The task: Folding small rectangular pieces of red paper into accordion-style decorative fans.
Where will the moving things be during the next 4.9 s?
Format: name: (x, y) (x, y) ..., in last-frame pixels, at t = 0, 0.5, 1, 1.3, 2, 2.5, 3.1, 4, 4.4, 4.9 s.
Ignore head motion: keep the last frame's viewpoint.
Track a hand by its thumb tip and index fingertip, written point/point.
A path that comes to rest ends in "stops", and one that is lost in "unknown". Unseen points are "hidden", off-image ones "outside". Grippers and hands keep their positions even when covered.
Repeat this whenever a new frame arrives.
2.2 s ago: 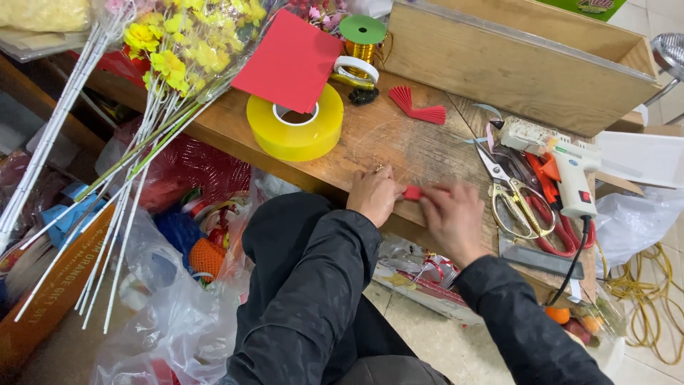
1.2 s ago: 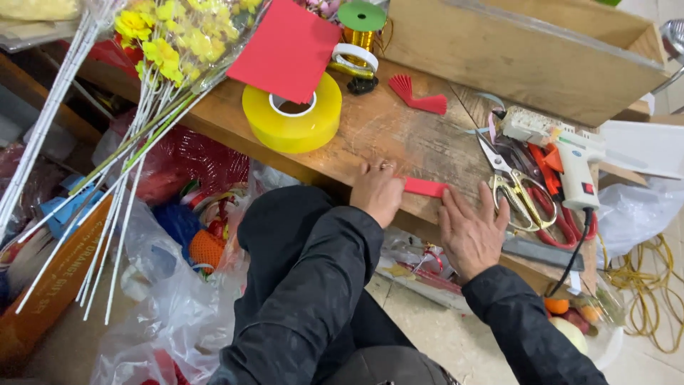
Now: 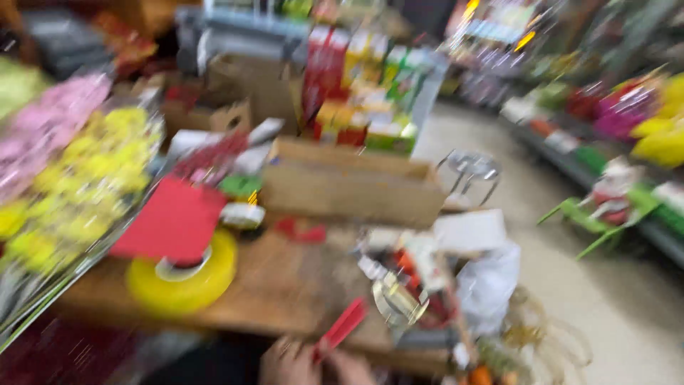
pleated red paper strip: (340, 328) (295, 344) (313, 344) (313, 339) (324, 313) (319, 318) (319, 314) (317, 311) (307, 312) (304, 318)
left hand: (312, 352)/(310, 346) (304, 344)/(295, 352) (301, 350)/(290, 340) (299, 344)/(288, 338) (304, 314)/(308, 312) (307, 316)/(307, 319) (304, 311)/(306, 308) (334, 326)/(307, 309) (311, 333)/(274, 309) (301, 349)/(277, 311)
right hand: (329, 340)/(334, 340) (315, 362)/(314, 349) (335, 348)/(335, 337) (327, 359)/(338, 319) (325, 316)/(321, 307) (323, 315)/(321, 309) (322, 312)/(321, 304) (337, 326)/(331, 306) (337, 326)/(332, 305) (320, 359)/(322, 318)

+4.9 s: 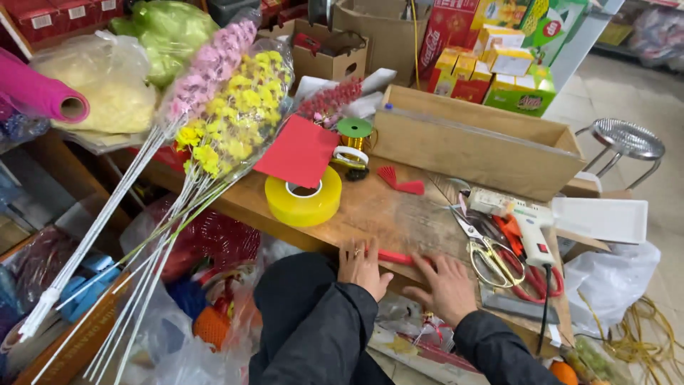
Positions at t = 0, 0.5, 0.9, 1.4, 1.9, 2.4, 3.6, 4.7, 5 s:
pleated red paper strip: (391, 257) (387, 304) (365, 334) (343, 362) hidden hidden (434, 340) (442, 321) (433, 330)
left hand: (391, 275)/(374, 239) (363, 247)/(354, 253) (285, 251)/(287, 240) (163, 364)/(167, 360) outside (300, 264)/(304, 258) outside outside/(467, 380) outside
right hand: (406, 288)/(413, 255) (372, 292)/(374, 275) (390, 373)/(389, 376) outside/(350, 374) (332, 377)/(335, 368) (370, 357)/(363, 339) (484, 337)/(482, 354) outside/(484, 375) outside/(468, 360)

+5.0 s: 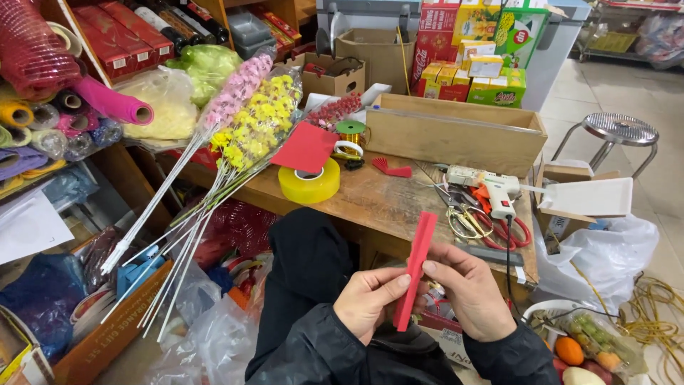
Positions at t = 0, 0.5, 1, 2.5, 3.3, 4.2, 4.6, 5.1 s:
pleated red paper strip: (415, 271) (411, 267) (400, 269) (396, 282) (426, 252) (427, 251) (436, 253) (441, 263)
left hand: (408, 280)/(422, 271) (406, 272)/(418, 266) (401, 270)/(401, 259) (390, 284)/(384, 275) (411, 282)/(405, 264) (408, 274)/(398, 250) (410, 274)/(400, 249) (414, 283)/(408, 266)
right hand: (426, 266)/(415, 249) (421, 267)/(420, 240) (408, 275)/(401, 257) (394, 317)/(397, 241) (420, 276)/(414, 244) (434, 267)/(445, 227) (444, 270)/(458, 232) (450, 282)/(470, 236)

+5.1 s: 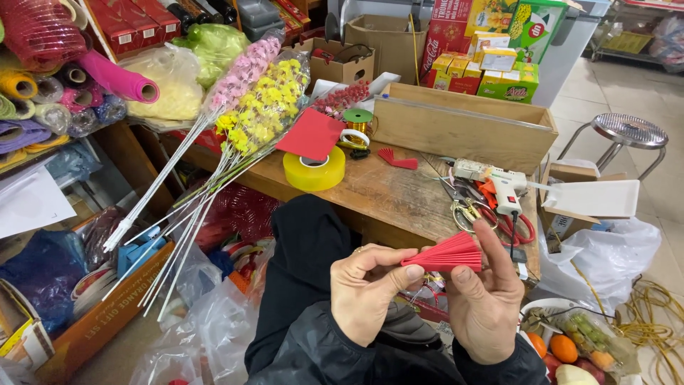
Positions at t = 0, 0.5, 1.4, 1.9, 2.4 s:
pleated red paper strip: (445, 256) (431, 261) (417, 276) (405, 263) (397, 151)
left hand: (421, 271)/(415, 254) (425, 274)/(418, 254) (414, 285)/(411, 272) (390, 268)/(380, 268) (346, 194)/(345, 190)
right hand: (457, 273)/(479, 227) (439, 283)/(449, 235) (433, 286)/(453, 251) (414, 277)/(414, 247) (390, 165)/(392, 142)

